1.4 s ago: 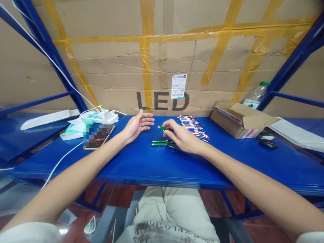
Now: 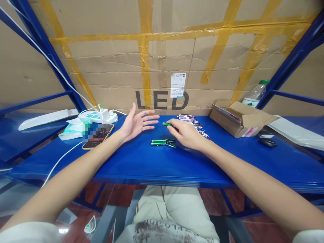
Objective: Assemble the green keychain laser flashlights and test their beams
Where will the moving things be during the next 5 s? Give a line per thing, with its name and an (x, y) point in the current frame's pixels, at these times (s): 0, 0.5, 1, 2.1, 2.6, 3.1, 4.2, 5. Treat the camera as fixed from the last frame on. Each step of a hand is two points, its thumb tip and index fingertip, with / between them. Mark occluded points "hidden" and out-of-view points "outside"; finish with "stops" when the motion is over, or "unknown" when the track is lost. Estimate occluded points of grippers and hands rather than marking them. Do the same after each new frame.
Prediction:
green keychain laser flashlight: (168, 125) (167, 127) (166, 128) (165, 128) (165, 128) (166, 127) (160, 151) (162, 155)
right hand: (168, 127)/(164, 127) (167, 129)/(163, 129) (166, 131)/(161, 129) (165, 131)/(161, 129) (166, 132)/(160, 129) (166, 130)/(161, 130) (158, 155)/(155, 153) (160, 146)/(159, 145)

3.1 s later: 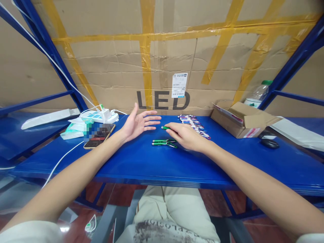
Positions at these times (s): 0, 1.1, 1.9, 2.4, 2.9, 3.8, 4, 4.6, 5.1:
green keychain laser flashlight: (167, 128) (161, 151) (162, 155) stops
green keychain laser flashlight: (161, 141) (161, 141) (161, 141) (159, 142) (165, 131) stops
right hand: (167, 131)/(162, 130) (159, 155)/(156, 153) (161, 146)/(160, 145) (161, 143)/(163, 145) (165, 134)/(161, 133) stops

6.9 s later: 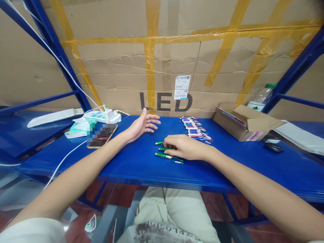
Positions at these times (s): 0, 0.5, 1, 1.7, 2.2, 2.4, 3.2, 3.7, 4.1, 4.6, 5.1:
green keychain laser flashlight: (160, 143) (160, 143) (164, 140) (168, 135) (168, 134) (168, 134) (168, 134) (168, 134) (168, 134) (167, 142) (168, 143)
left hand: (147, 106)/(160, 119) (147, 106)/(160, 119) (147, 106)/(160, 119) (146, 105)/(159, 117) (146, 105)/(159, 117) (146, 105)/(159, 117) (145, 105)/(160, 117) (145, 105)/(160, 118) (145, 105)/(160, 118) (157, 114)/(161, 121) (167, 133)/(165, 134)
right hand: (165, 152)/(167, 151) (165, 143)/(159, 141) (167, 141)/(165, 141) (167, 137)/(168, 141) (168, 136)/(168, 139) (168, 136)/(169, 140) (168, 137)/(168, 141) (168, 137)/(167, 140) (168, 138)/(168, 141) (167, 145)/(164, 143) (172, 137)/(171, 142)

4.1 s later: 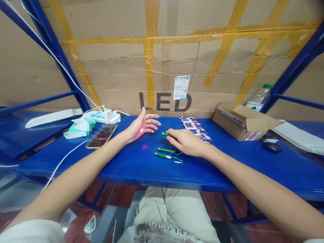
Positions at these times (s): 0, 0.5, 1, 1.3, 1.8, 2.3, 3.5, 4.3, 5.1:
green keychain laser flashlight: (164, 156) (164, 156) (164, 156) (164, 156) (168, 150) (145, 128) (142, 124) stops
green keychain laser flashlight: (166, 151) (166, 151) (166, 151) (166, 151) (166, 148) (145, 127) (142, 123) stops
green keychain laser flashlight: (168, 134) (167, 142) (168, 143) (168, 144) (166, 146) (145, 126) (142, 122) stops
left hand: (145, 105)/(159, 118) (156, 114)/(161, 121) (166, 133)/(164, 134) (169, 163)/(176, 144) (170, 154)/(170, 147) (150, 130)/(148, 128) (140, 124)/(144, 122) stops
right hand: (167, 138)/(167, 141) (166, 145)/(164, 143) (171, 137)/(170, 142) (177, 130)/(176, 134) (175, 131)/(174, 135) stops

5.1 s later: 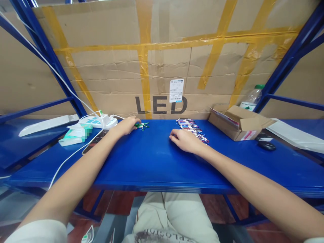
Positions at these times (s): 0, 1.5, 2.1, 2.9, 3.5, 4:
left hand: (137, 127)/(141, 124) (136, 120)/(137, 122) (137, 121)/(137, 118) (136, 120)/(135, 120) (133, 120)/(135, 121) (143, 125)/(142, 126)
right hand: (171, 136)/(171, 139) (164, 148)/(161, 145) (164, 148)/(161, 145) (164, 149)/(161, 145) (164, 147)/(161, 145) (191, 131)/(190, 133)

